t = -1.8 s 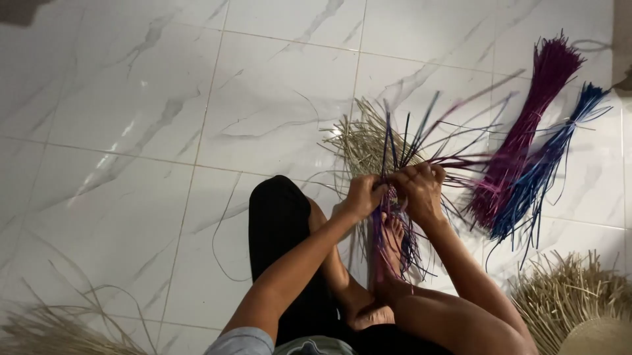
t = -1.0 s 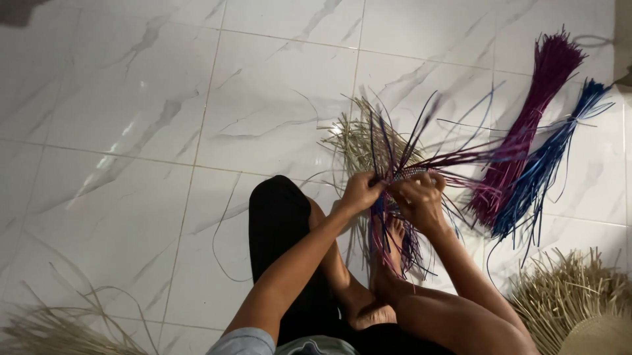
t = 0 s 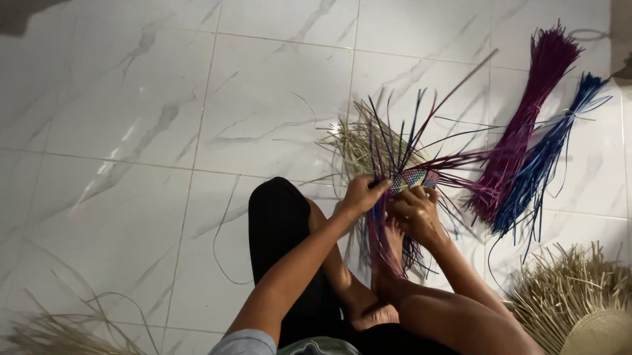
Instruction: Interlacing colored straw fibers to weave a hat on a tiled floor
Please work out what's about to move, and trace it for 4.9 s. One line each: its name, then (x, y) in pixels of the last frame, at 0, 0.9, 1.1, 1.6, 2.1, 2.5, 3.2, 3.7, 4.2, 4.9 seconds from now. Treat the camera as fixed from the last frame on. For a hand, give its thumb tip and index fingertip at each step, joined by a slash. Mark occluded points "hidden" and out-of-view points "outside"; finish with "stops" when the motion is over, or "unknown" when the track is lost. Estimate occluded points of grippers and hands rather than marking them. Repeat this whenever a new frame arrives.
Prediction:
left hand: (388, 182)/(382, 194) (391, 176)/(368, 193) (385, 174)/(374, 188) (375, 186)/(371, 182) (373, 184)/(372, 181) (373, 184)/(372, 182) (378, 182)/(373, 178) (379, 182)/(378, 177) (383, 185)/(382, 181) (382, 179)/(378, 180)
right hand: (390, 217)/(395, 214) (382, 193)/(381, 187) (381, 198)/(378, 184) (393, 193)/(390, 199) (398, 192)/(397, 181) (374, 179)/(381, 173) (380, 180)/(391, 178) (379, 180)/(390, 173) (385, 174)/(396, 175) (390, 185)/(389, 182)

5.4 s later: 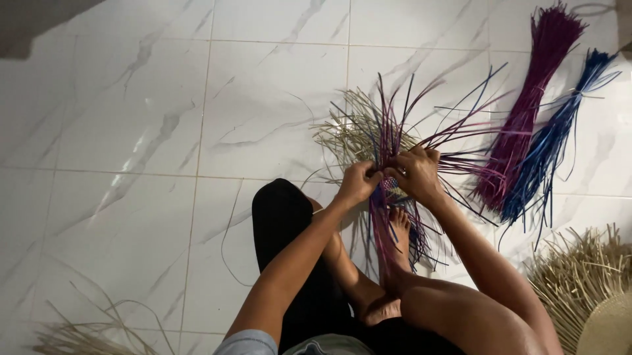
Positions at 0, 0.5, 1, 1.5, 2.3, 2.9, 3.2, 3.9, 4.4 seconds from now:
right hand: (383, 172)/(390, 167) (389, 171)/(391, 171) (382, 161)/(383, 157) (388, 174)/(390, 176) (388, 179)/(390, 178) (398, 186)/(390, 184) (389, 167)/(387, 163) (375, 179)/(372, 173) (387, 180)/(386, 189)

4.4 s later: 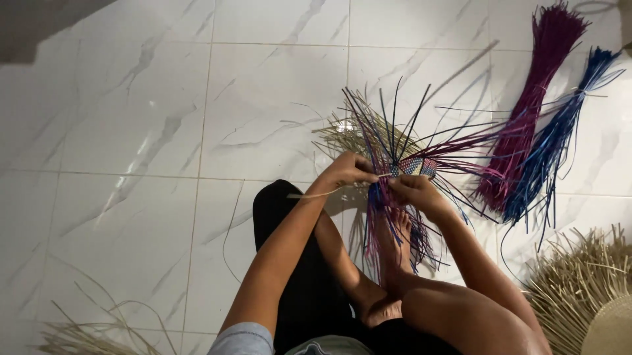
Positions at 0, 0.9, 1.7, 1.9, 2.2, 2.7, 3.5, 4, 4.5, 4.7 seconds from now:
partly woven colored straw hat: (406, 175) (401, 178) (400, 177) (400, 178) (400, 177) (401, 178) (399, 176) (401, 180) (405, 185) (407, 187)
right hand: (391, 182)/(390, 191) (379, 182)/(380, 171) (376, 168)/(386, 165) (376, 169)/(384, 164) (375, 170)/(386, 167) (376, 168)/(385, 165) (381, 182)/(380, 179) (382, 183)/(385, 184) (382, 183)/(389, 182) (390, 188)/(393, 189)

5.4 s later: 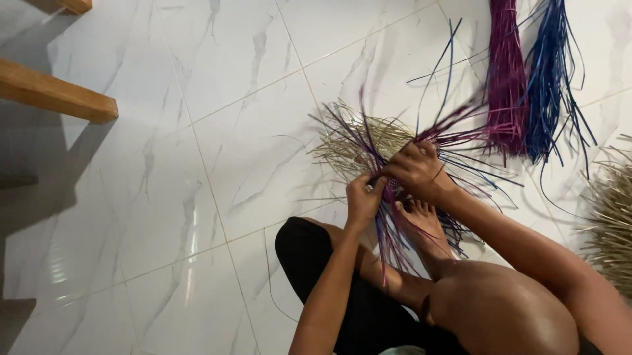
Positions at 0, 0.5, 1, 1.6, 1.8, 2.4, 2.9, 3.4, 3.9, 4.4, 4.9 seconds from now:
left hand: (385, 178)/(383, 180) (379, 177)/(378, 179) (385, 178)/(380, 177) (377, 187)/(373, 186) (374, 189)/(369, 184) (368, 187)/(363, 180) (368, 186)/(366, 181) (367, 184)/(366, 182) (367, 180)/(365, 177) (371, 178)/(369, 176) (369, 176)/(371, 173)
right hand: (385, 169)/(391, 173) (386, 179)/(390, 175) (392, 173)/(390, 168) (352, 226)/(350, 228) (361, 219)/(356, 224) (384, 186)/(384, 192) (372, 178)/(379, 170) (373, 188)/(376, 178) (368, 180)/(382, 167) (377, 181)/(382, 175) (373, 174)/(386, 168)

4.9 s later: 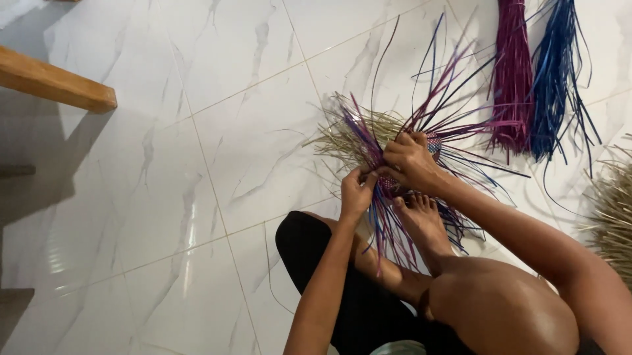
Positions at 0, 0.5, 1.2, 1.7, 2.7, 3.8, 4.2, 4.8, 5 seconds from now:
left hand: (373, 173)/(375, 170) (380, 177)/(379, 173) (382, 174)/(379, 173) (380, 176)/(380, 172) (390, 174)/(381, 172) (378, 182)/(373, 177) (372, 181)/(365, 175) stops
right hand: (377, 170)/(391, 165) (382, 166)/(390, 161) (382, 170)/(391, 166) (384, 165)/(392, 166) (386, 167)/(386, 165) (391, 174)/(392, 168) (388, 181)/(386, 185) (369, 178)/(373, 172) (368, 179)/(382, 171)

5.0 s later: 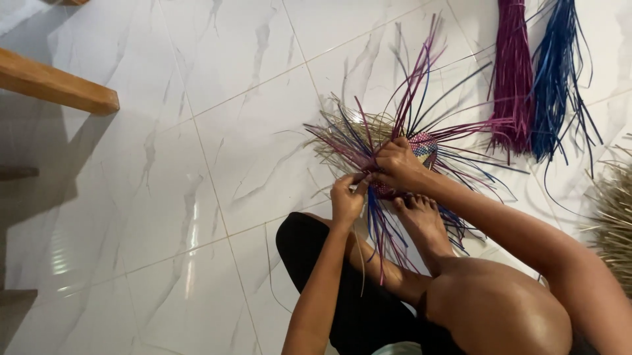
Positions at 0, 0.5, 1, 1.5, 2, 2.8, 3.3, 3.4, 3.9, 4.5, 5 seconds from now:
left hand: (369, 180)/(367, 177) (369, 179)/(370, 176) (371, 175)/(368, 174) (375, 174)/(374, 172) (375, 175)/(374, 171) (381, 173)/(381, 171) (383, 173)/(384, 170) (381, 172)/(383, 169) (384, 171)/(383, 176) (387, 173)/(378, 170) (385, 166)/(377, 186)
right hand: (368, 179)/(382, 171) (374, 173)/(381, 173) (374, 171)/(385, 162) (380, 177)/(385, 171) (383, 179)/(389, 177) (379, 166)/(387, 159) (385, 158)/(392, 163) (383, 162)/(390, 159) (393, 186)/(400, 187) (393, 169)/(388, 165) (373, 188)/(369, 182)

